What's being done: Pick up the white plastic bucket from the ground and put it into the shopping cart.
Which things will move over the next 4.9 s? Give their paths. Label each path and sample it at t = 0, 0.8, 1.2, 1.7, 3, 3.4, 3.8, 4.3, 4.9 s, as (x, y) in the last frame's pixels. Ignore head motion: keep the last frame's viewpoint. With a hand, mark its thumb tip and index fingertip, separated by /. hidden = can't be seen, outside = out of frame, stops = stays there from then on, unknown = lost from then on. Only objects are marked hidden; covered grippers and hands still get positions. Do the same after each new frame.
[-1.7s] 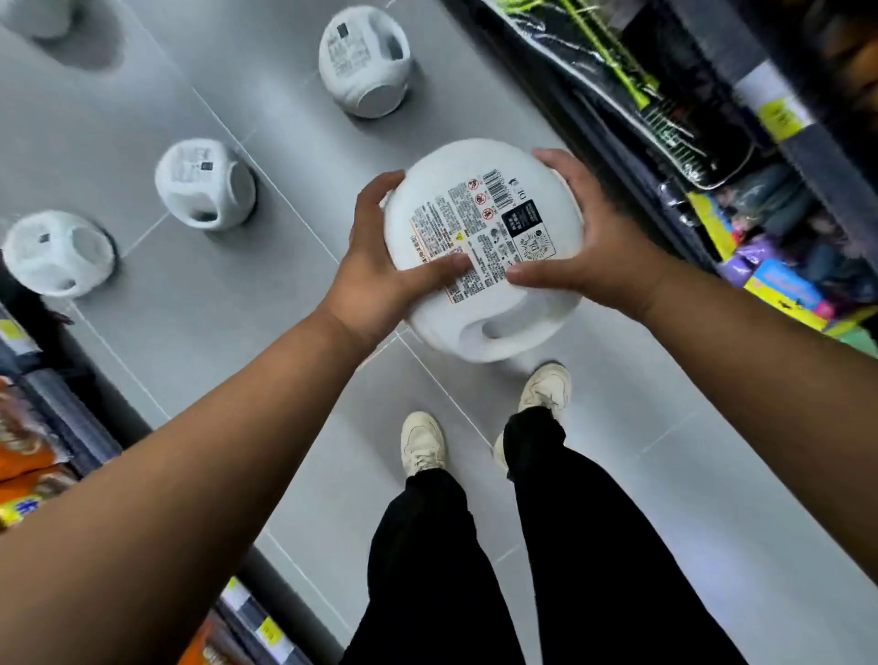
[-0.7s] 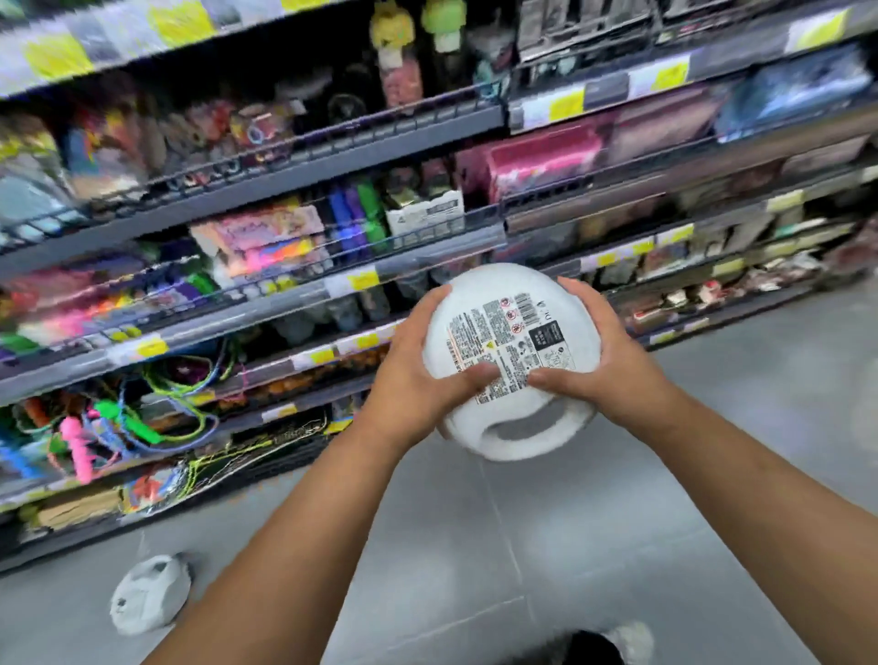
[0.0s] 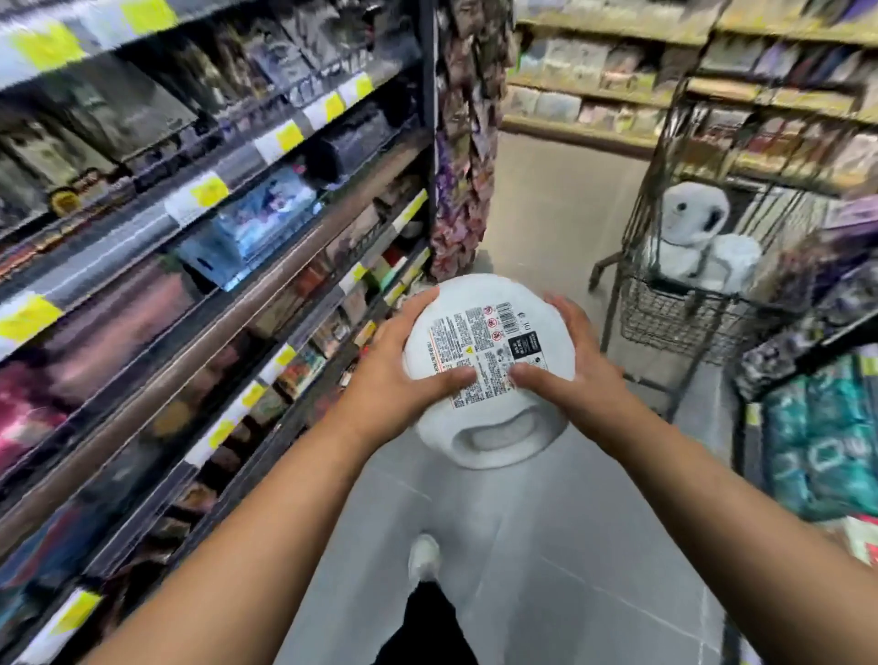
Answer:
white plastic detergent bucket: (490, 369) (725, 189) (768, 176) (744, 200) (719, 289) (714, 291) (714, 291) (714, 291) hidden
left hand: (476, 375)/(444, 289) (715, 190)/(716, 143) (761, 172)/(757, 141) (747, 189)/(747, 177) (709, 281)/(720, 270) (761, 238)/(783, 229) (831, 255)/outside outside unknown
right hand: (509, 372)/(540, 293) (737, 196)/(769, 171) (782, 174)/(802, 164) (760, 198)/(779, 199) (728, 282)/(753, 297) (779, 241)/(811, 255) outside outside unknown

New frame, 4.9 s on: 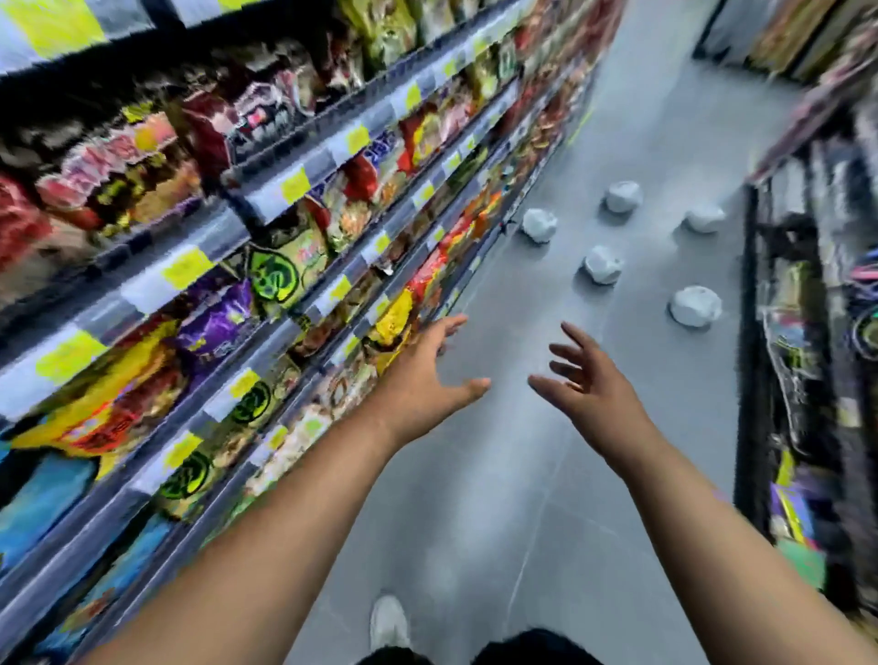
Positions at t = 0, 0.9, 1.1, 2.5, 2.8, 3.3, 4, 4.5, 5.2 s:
white plastic detergent bucket: (602, 265) (602, 265) (602, 265) (602, 265) (606, 265) (640, 221) (752, 98) (865, 117) outside
left hand: (496, 377)/(475, 314) (677, 139)/(666, 115) (672, 119)/(669, 99) (609, 243)/(611, 237) (607, 256)/(608, 254) (639, 214)/(642, 211) (752, 91)/(772, 87) (861, 103)/outside outside
right hand: (533, 373)/(565, 319) (701, 139)/(723, 127) (697, 125)/(717, 121) (615, 251)/(631, 261) (609, 257)/(622, 270) (644, 211)/(659, 226) (756, 93)/(789, 103) (864, 109)/outside outside

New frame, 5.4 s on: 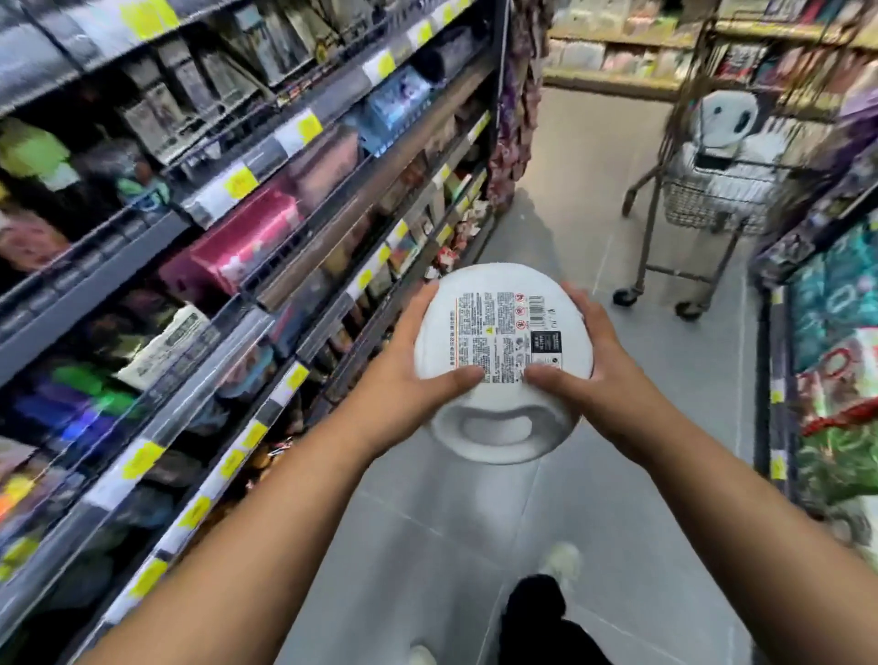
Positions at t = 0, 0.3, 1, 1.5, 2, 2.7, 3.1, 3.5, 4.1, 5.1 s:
white plastic detergent bucket: (503, 362) (659, 217) (741, 50) (794, 31) (775, 84) (730, 139) (724, 140) (732, 126) hidden hidden
left hand: (495, 366)/(457, 282) (639, 231)/(609, 169) (724, 64)/(727, 15) (774, 46)/(779, 18) (762, 90)/(761, 81) (717, 143)/(719, 143) (710, 142)/(715, 140) (742, 121)/(754, 117) outside outside
right hand: (535, 361)/(565, 277) (668, 234)/(709, 171) (750, 56)/(784, 39) (797, 42)/(828, 32) (777, 87)/(796, 95) (731, 135)/(755, 147) (718, 143)/(751, 152) (755, 123)/(783, 135) outside outside

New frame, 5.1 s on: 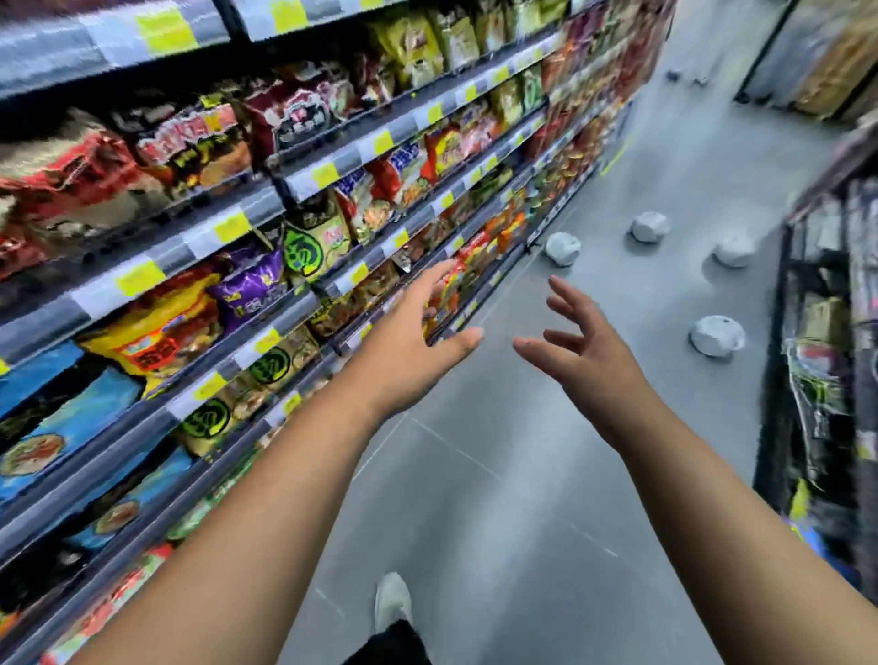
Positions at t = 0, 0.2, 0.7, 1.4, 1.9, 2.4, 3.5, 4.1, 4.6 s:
white plastic detergent bucket: (561, 248) (561, 248) (561, 248) (561, 248) (561, 248) (561, 248) (573, 233) (624, 127) (609, 78)
left hand: (480, 326)/(453, 254) (543, 251)/(533, 195) (654, 162)/(645, 128) (640, 88)/(629, 76) (632, 98)/(625, 91) (608, 168)/(600, 166) (574, 227)/(569, 218) (623, 125)/(614, 105) (628, 75)/(594, 51)
right hand: (516, 335)/(553, 270) (574, 268)/(620, 217) (678, 177)/(715, 144) (662, 97)/(681, 79) (651, 105)/(661, 100) (609, 171)/(617, 174) (578, 223)/(590, 221) (628, 119)/(638, 109) (623, 69)/(615, 47)

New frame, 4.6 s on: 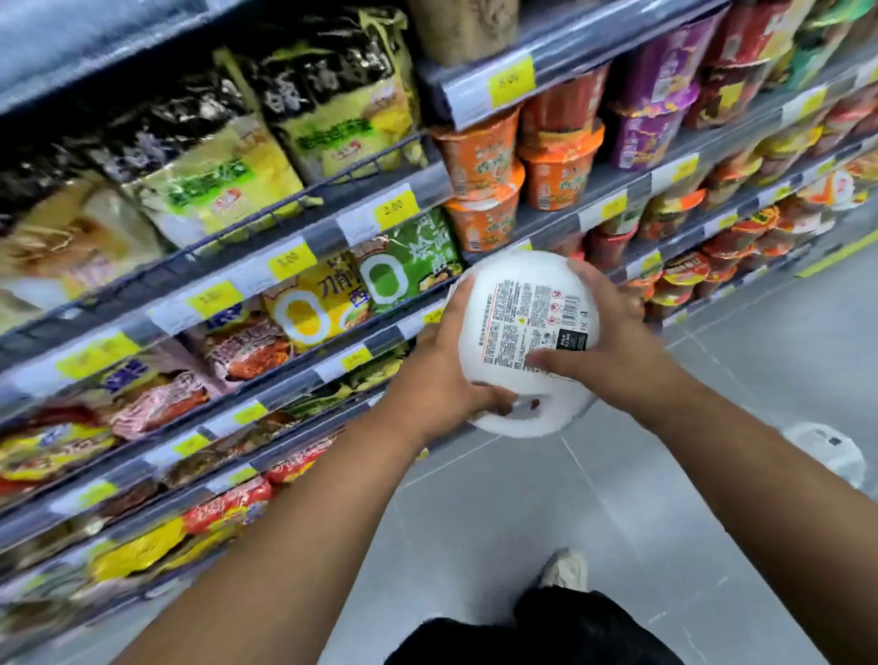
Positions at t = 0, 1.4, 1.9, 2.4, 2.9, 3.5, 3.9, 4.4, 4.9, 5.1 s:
white plastic detergent bucket: (527, 343) outside hidden hidden outside outside outside outside outside outside
right hand: (538, 362)/(563, 265) outside unknown

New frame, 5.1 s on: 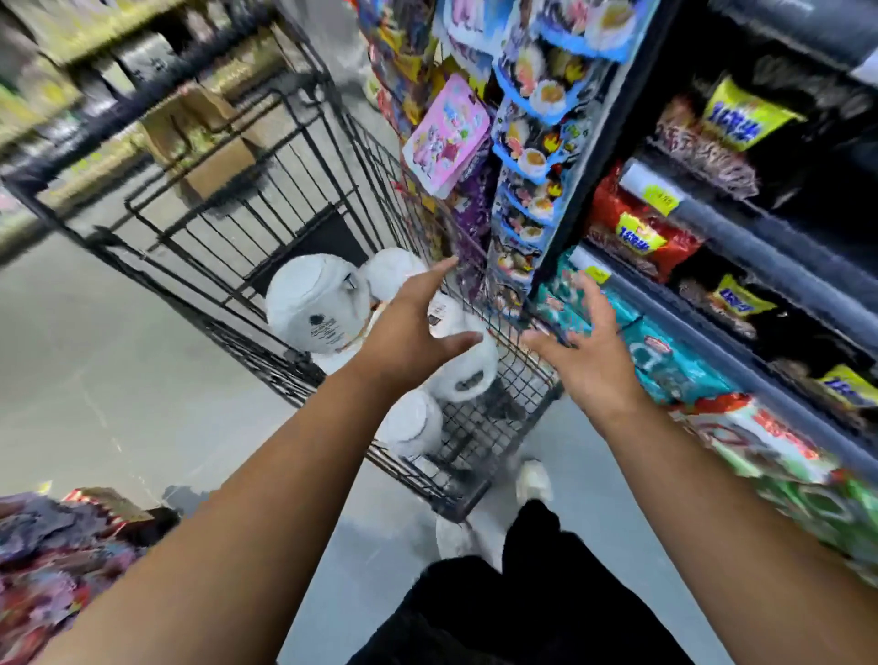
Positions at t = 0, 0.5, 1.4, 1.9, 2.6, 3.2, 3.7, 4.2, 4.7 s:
left hand: (486, 337)/(462, 258) outside unknown
right hand: (533, 328)/(584, 272) outside unknown

